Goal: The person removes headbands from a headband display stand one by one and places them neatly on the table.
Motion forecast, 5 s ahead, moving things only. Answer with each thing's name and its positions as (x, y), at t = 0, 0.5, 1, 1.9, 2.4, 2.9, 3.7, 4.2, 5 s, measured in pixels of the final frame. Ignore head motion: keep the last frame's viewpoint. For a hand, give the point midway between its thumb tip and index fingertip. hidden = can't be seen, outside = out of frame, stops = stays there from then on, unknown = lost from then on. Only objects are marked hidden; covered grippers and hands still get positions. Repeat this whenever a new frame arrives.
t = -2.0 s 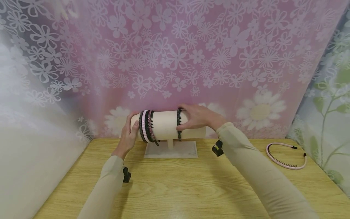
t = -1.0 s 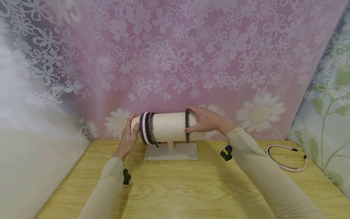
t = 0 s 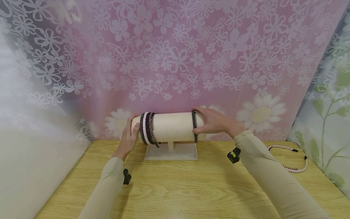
black toothed headband: (195, 125) (198, 125) (199, 125) (200, 124) (200, 123) (201, 122) (207, 122) (214, 125) (223, 133)
right hand: (195, 120) (199, 120) (200, 120) (203, 126) (205, 128) (208, 129) (214, 130) (221, 134) (230, 142)

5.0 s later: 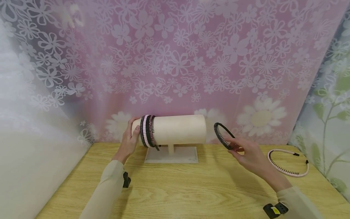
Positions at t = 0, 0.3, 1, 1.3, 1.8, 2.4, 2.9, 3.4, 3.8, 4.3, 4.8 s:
black toothed headband: (223, 136) (226, 140) (233, 149) (233, 150) (238, 156) (242, 159) (247, 163) (247, 164) (247, 163) (238, 165) (238, 165)
right hand: (230, 146) (232, 149) (238, 158) (239, 162) (244, 166) (248, 169) (252, 172) (253, 174) (254, 174) (251, 165) (241, 150)

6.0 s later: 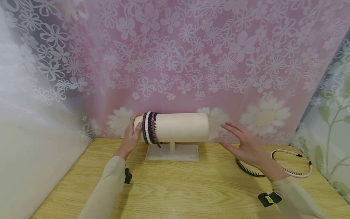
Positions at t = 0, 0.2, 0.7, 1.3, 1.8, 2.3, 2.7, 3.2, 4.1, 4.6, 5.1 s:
right hand: (224, 135) (221, 133) (211, 130) (202, 125) (194, 125) (190, 122) (184, 121) (173, 120) (159, 116) stops

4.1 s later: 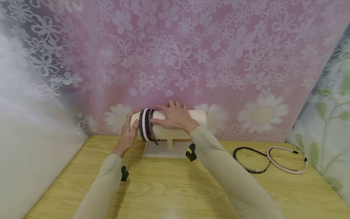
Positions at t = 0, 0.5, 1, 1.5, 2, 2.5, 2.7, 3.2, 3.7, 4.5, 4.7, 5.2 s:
pink beaded toothed headband: (151, 125) (152, 126) (152, 126) (158, 126) (160, 125) (161, 125) (161, 124) (163, 124) (163, 124) (165, 124) (166, 124) (169, 124)
right hand: (157, 113) (155, 114) (155, 115) (157, 115) (162, 120) (162, 121) (163, 121) (164, 121) (164, 121) (166, 122) (168, 122) (171, 122)

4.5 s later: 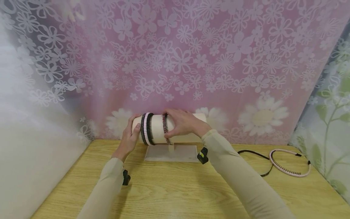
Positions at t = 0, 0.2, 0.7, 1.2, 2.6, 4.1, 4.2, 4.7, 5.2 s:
pink beaded toothed headband: (166, 128) (167, 127) (170, 128) (174, 128) (182, 127) (191, 127) (191, 127) (194, 127) (196, 127)
right hand: (167, 125) (168, 125) (171, 125) (175, 126) (183, 125) (191, 125) (192, 125) (195, 125) (197, 125)

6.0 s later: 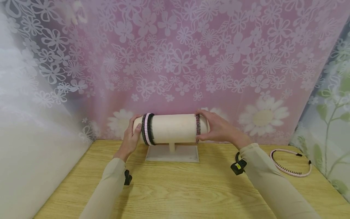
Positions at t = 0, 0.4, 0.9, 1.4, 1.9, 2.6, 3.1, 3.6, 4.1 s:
pink beaded toothed headband: (199, 127) (200, 127) (202, 126) (204, 125) (205, 124) (203, 123) (204, 123) (208, 123) (211, 125)
right hand: (199, 125) (201, 125) (203, 126) (204, 126) (206, 125) (208, 129) (210, 129) (212, 128) (215, 132)

